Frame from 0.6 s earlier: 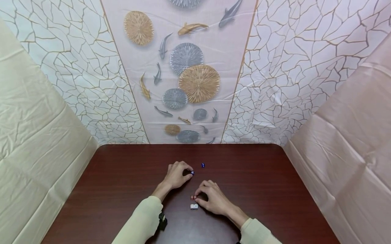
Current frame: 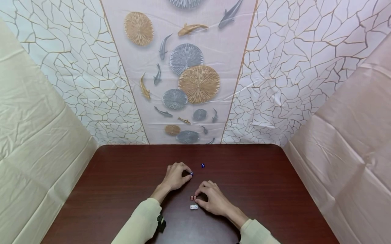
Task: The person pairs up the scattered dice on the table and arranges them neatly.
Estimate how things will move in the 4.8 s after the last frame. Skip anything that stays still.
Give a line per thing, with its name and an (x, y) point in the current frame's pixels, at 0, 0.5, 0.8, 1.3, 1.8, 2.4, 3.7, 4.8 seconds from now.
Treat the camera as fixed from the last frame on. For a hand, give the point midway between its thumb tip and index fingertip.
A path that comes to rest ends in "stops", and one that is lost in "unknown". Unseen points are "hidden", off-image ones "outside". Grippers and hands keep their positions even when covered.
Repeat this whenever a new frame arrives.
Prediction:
blue die: (192, 174) (190, 178) (190, 184) (191, 187) stops
left hand: (196, 174) (194, 177) (194, 183) (195, 187) stops
right hand: (199, 198) (199, 198) (199, 198) (199, 197) (199, 197) (199, 197) (203, 192) (210, 173)

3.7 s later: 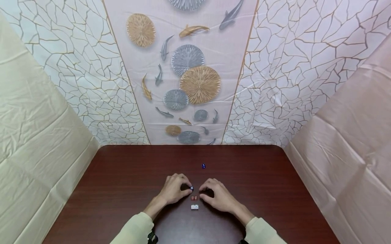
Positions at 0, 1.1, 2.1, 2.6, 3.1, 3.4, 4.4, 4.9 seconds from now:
blue die: (203, 166) (203, 166) (203, 166) (204, 166) (203, 166) (204, 166) (203, 170) (202, 175)
right hand: (204, 192) (211, 173) (209, 165) (207, 165) (207, 166) (207, 166) (207, 170) (206, 174)

